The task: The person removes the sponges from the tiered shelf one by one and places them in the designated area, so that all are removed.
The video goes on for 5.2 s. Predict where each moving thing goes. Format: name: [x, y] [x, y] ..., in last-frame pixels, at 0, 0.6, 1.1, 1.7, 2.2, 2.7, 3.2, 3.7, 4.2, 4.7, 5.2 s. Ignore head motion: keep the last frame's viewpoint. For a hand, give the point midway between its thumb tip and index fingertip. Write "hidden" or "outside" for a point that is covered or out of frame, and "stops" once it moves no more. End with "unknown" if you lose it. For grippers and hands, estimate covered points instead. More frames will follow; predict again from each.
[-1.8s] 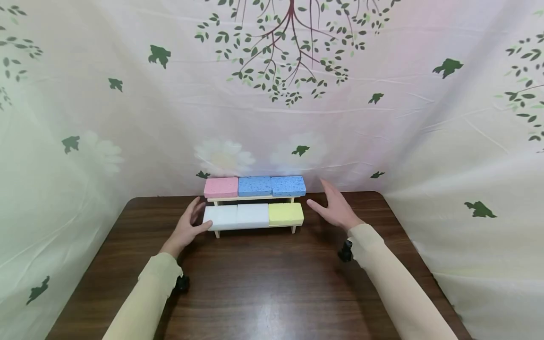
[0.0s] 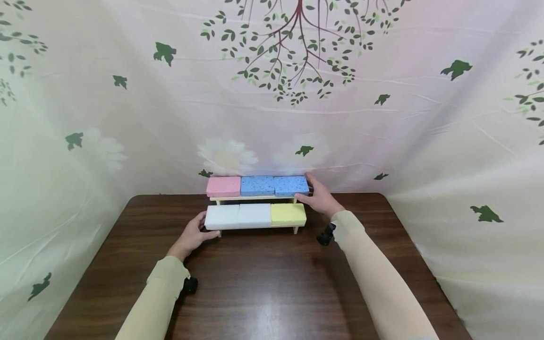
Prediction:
blue sponge: [292, 186] [291, 186] [296, 186] [311, 188] [322, 191] [325, 197] [324, 204] [321, 210] [319, 216] stops
right hand: [304, 183] [303, 184] [308, 185] [324, 187] [336, 191] [339, 198] [338, 206] [334, 211] [332, 215] stops

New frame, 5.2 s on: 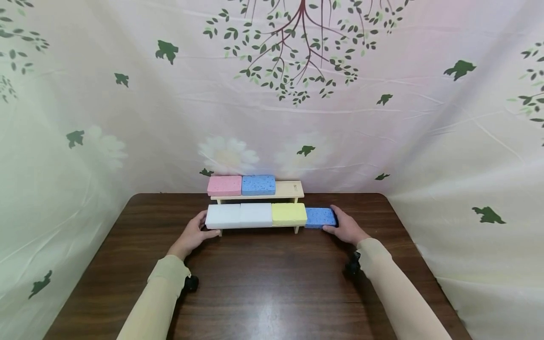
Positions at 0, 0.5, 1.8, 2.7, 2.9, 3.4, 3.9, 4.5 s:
right hand: [332, 216] [331, 202] [284, 186] [273, 183] [272, 183] [271, 182] [272, 182] [280, 183]

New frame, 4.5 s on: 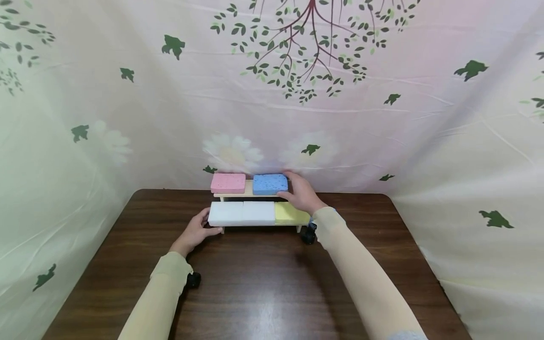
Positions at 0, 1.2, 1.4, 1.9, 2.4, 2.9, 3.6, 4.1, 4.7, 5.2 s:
blue sponge: [270, 184] [294, 186] [300, 187] [314, 188] [326, 190] [342, 198] [357, 210] [357, 218] stops
right hand: [284, 182] [308, 186] [314, 187] [330, 188] [342, 191] [359, 199] [374, 209] [373, 218] stops

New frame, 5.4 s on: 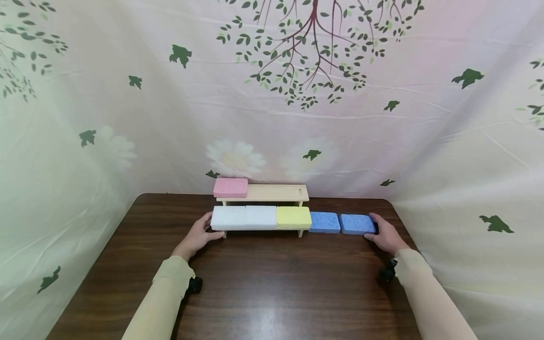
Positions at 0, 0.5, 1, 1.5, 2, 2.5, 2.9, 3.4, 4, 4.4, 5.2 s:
right hand: [374, 226] [367, 218] [335, 200] [300, 194] [279, 190] [262, 187] [256, 188] [247, 188] [242, 189] [241, 188] [251, 187]

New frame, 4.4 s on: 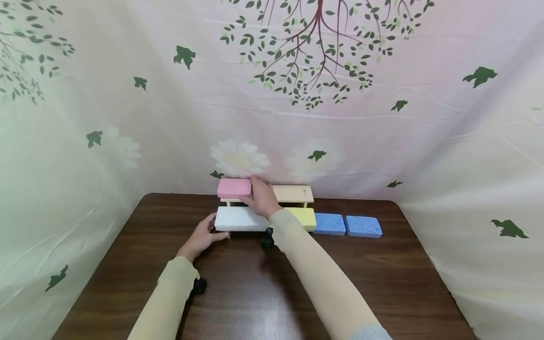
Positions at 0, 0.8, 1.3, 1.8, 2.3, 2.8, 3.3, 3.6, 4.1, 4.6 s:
pink sponge: [235, 188] [243, 190] [264, 192] [292, 194] [314, 200] [329, 213] [333, 228] [334, 239] [333, 248] [332, 247]
right hand: [245, 189] [256, 188] [277, 193] [307, 196] [331, 202] [347, 216] [350, 232] [352, 241] [350, 249] [349, 249]

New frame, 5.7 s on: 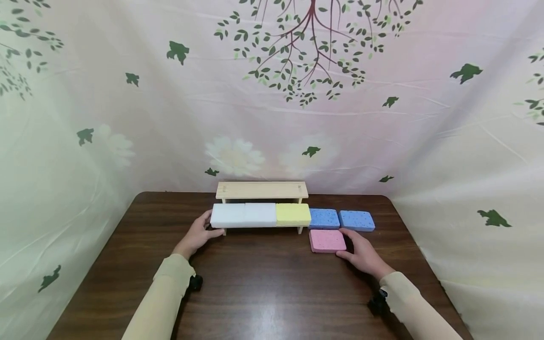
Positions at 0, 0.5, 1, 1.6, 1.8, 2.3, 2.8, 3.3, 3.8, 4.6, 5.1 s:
yellow sponge: [293, 213] [293, 213] [293, 213] [293, 213] [293, 213] [294, 214] [296, 213] [312, 217] [335, 222] [356, 233] [366, 238]
right hand: [344, 243] [344, 243] [340, 228] [316, 217] [312, 216] [307, 214] [310, 215] [327, 220] [351, 226] [375, 235] [384, 240]

